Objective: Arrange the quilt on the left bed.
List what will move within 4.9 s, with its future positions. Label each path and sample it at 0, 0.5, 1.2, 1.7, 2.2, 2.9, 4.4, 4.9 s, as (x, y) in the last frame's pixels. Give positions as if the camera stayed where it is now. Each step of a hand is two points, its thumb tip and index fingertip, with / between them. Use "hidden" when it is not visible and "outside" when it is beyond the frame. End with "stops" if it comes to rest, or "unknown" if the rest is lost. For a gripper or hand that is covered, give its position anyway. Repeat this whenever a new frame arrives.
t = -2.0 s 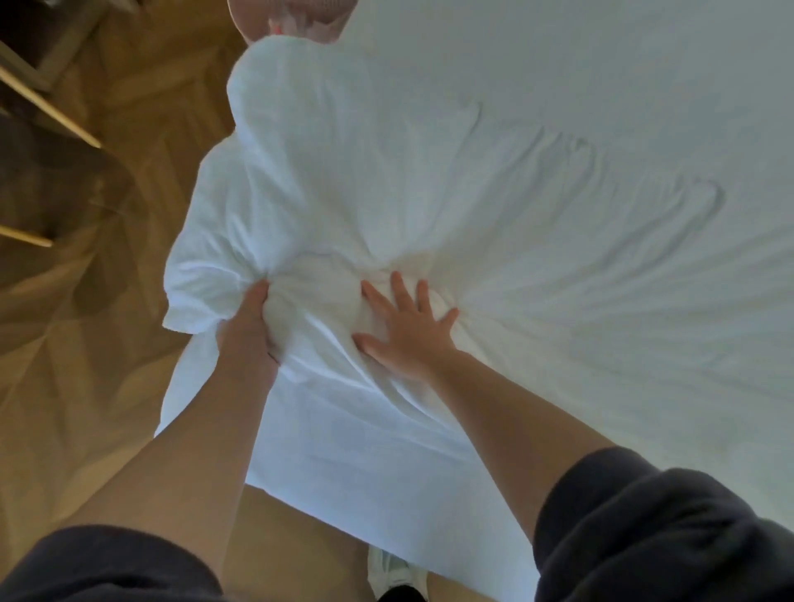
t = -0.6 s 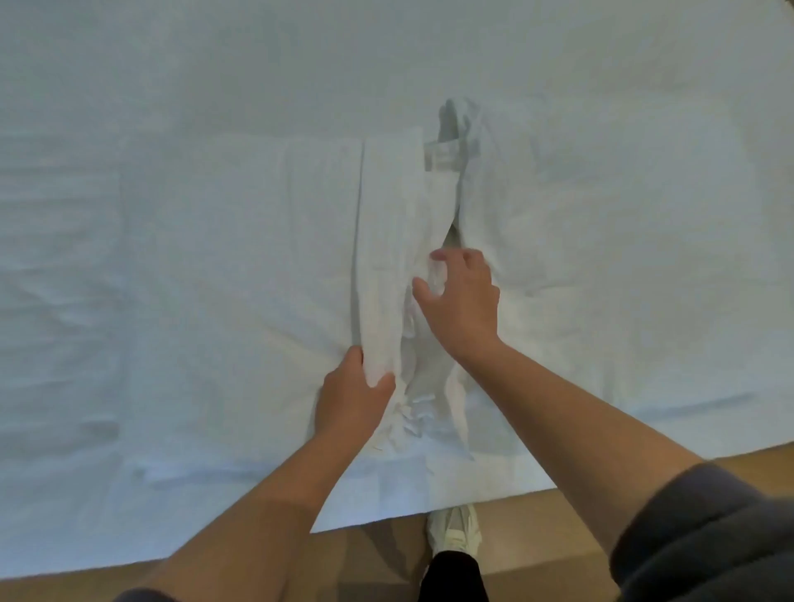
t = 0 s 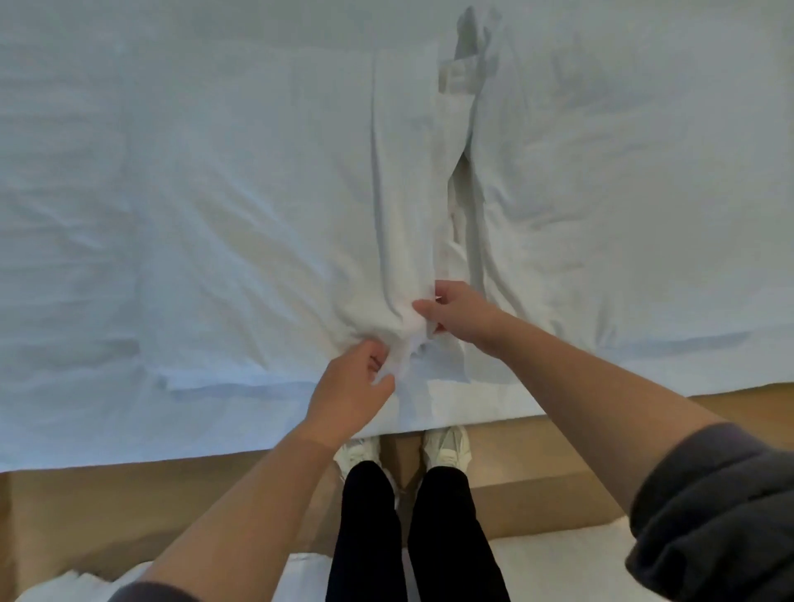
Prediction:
white quilt: (453, 205) (445, 207) (455, 199) (454, 198) (458, 197) (458, 203) (390, 195) (393, 198)
left hand: (390, 372)/(390, 360) (323, 381)/(339, 317) (355, 312)/(353, 256) (356, 120)/(344, 69) (382, 155)/(364, 106) (366, 217)/(358, 171) (313, 104)/(277, 53) (351, 228)/(333, 185)
right hand: (415, 305)/(416, 312) (407, 378)/(425, 385) (425, 266)/(438, 279) (451, 59)/(452, 73) (435, 89)/(442, 115) (415, 176)/(424, 126) (377, 99)/(395, 58) (378, 204)/(382, 163)

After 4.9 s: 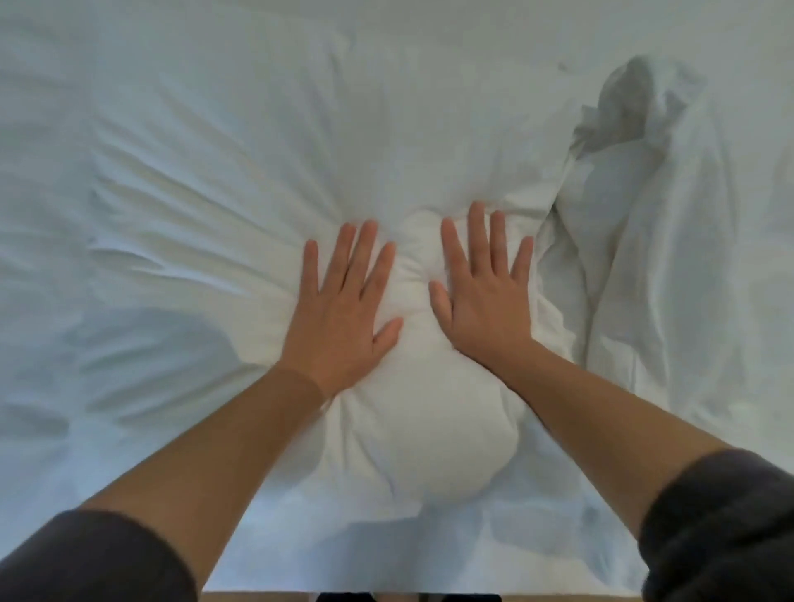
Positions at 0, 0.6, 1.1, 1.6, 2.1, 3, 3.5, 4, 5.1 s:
white quilt: (459, 285) (457, 279) (413, 274) (428, 271) (420, 293) outside outside outside outside
left hand: (392, 318)/(379, 251) (289, 411)/(267, 345) (149, 392)/(101, 344) (201, 303)/(115, 254) (198, 293)/(183, 257) outside outside outside outside
right hand: (436, 288)/(451, 232) (453, 384)/(450, 325) (426, 353)/(448, 296) (393, 323)/(415, 257) (219, 177)/(349, 167) outside outside outside outside

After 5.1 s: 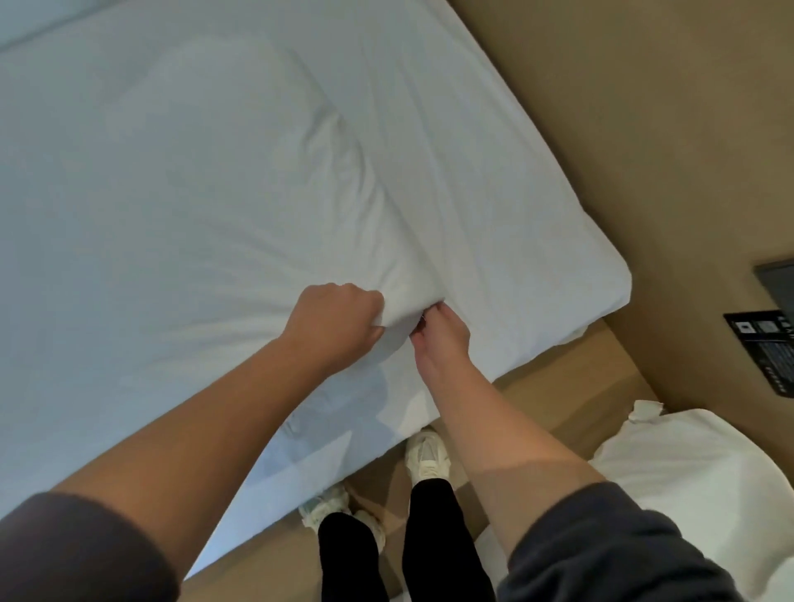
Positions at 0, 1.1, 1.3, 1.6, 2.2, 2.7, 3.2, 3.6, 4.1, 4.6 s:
white quilt: (261, 223) (262, 222) (273, 246) (254, 254) (255, 258) (281, 256) (277, 237) (285, 253) (283, 249) (289, 246)
left hand: (377, 307)/(358, 312) (322, 378)/(331, 370) (366, 362)/(380, 353) (348, 375)/(344, 361) (165, 327)/(117, 348) (171, 315)/(151, 337) (240, 186)/(216, 155) (290, 207)/(262, 177) (331, 274)/(303, 241) (332, 301)/(303, 262)
right hand: (411, 306)/(406, 296) (468, 272)/(469, 263) (471, 306)/(473, 296) (428, 275)/(442, 265) (360, 173)/(368, 200) (389, 192)/(402, 193) (278, 152)/(275, 107) (309, 167)/(306, 126) (345, 249)/(337, 211) (363, 258)/(355, 219)

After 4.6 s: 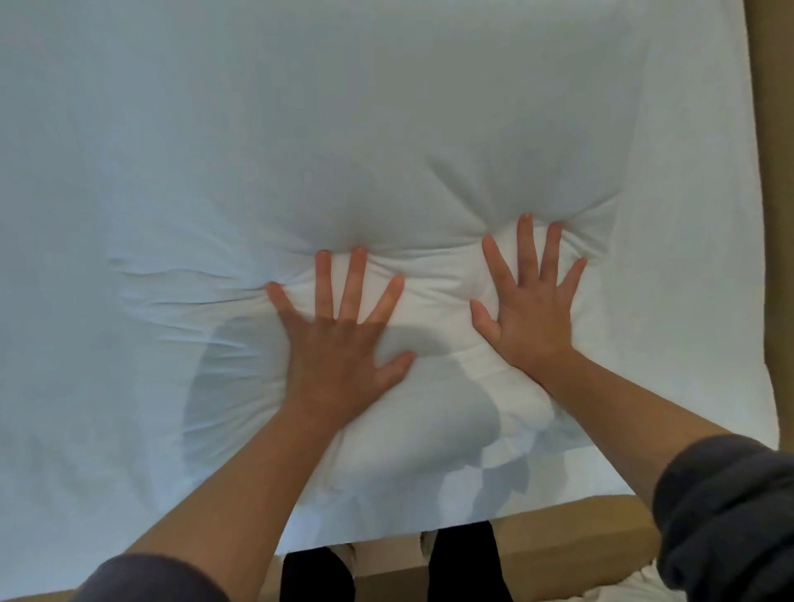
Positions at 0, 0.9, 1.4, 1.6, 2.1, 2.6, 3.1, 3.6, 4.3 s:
white quilt: (378, 236) (373, 254) (377, 235) (373, 241) (379, 265) (376, 250) (330, 266) (325, 280) (323, 286)
left hand: (407, 347)/(392, 274) (354, 98)/outside (382, 158)/(360, 82) (381, 160)/(358, 85) (306, 259)/(285, 193) (296, 416)/(261, 354) (166, 481)/(158, 471) (185, 514)/(165, 502) (160, 522)/(154, 542)
right hand: (471, 298)/(487, 237) (401, 55)/outside (413, 131)/(426, 73) (414, 135)/(429, 76) (492, 247)/(500, 191) (475, 360)/(481, 298) (247, 387)/(218, 311) (218, 417)/(197, 332) (278, 542)/(274, 519)

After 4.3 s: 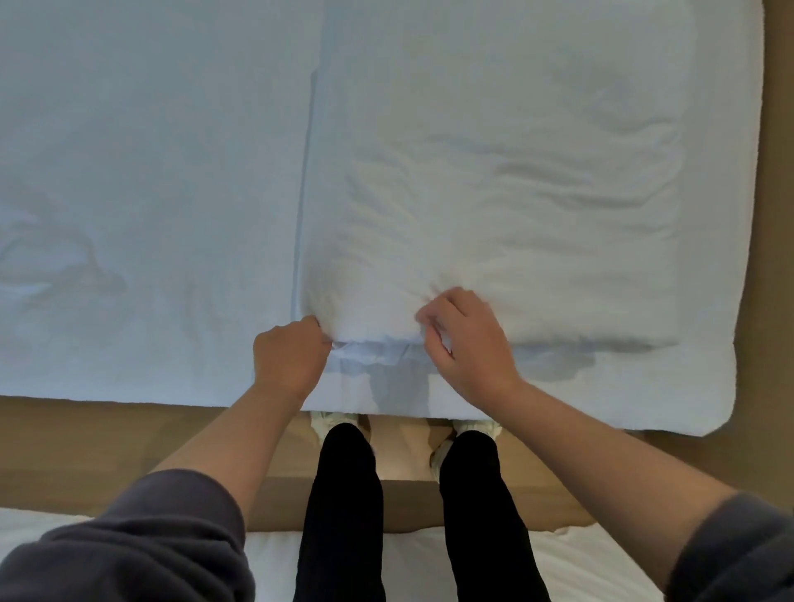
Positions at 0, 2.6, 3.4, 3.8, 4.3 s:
white quilt: (490, 174) (783, 133) outside (758, 153) (702, 153)
left hand: (310, 334)/(306, 345) (660, 63)/(580, 101) (787, 164)/outside (786, 130)/outside (771, 157)/outside
right hand: (431, 326)/(422, 320) outside outside outside outside

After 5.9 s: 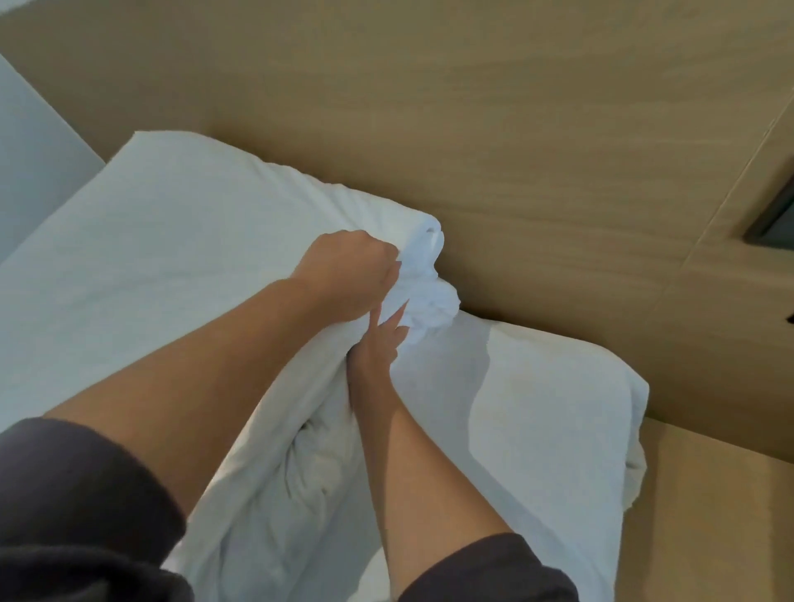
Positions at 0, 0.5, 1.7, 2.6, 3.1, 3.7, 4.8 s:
white quilt: (217, 323) (204, 335) (177, 396) (178, 400) (181, 387) (98, 445) (41, 485)
left hand: (391, 247)/(370, 266) (381, 250)/(357, 274) (194, 542)/(136, 532) (108, 553)/outside (85, 546)/outside outside outside
right hand: (377, 291)/(409, 297) (366, 281)/(399, 289) (247, 515)/(332, 461) (207, 491)/(293, 445) (186, 464)/(259, 426) (188, 562)/(211, 508) outside

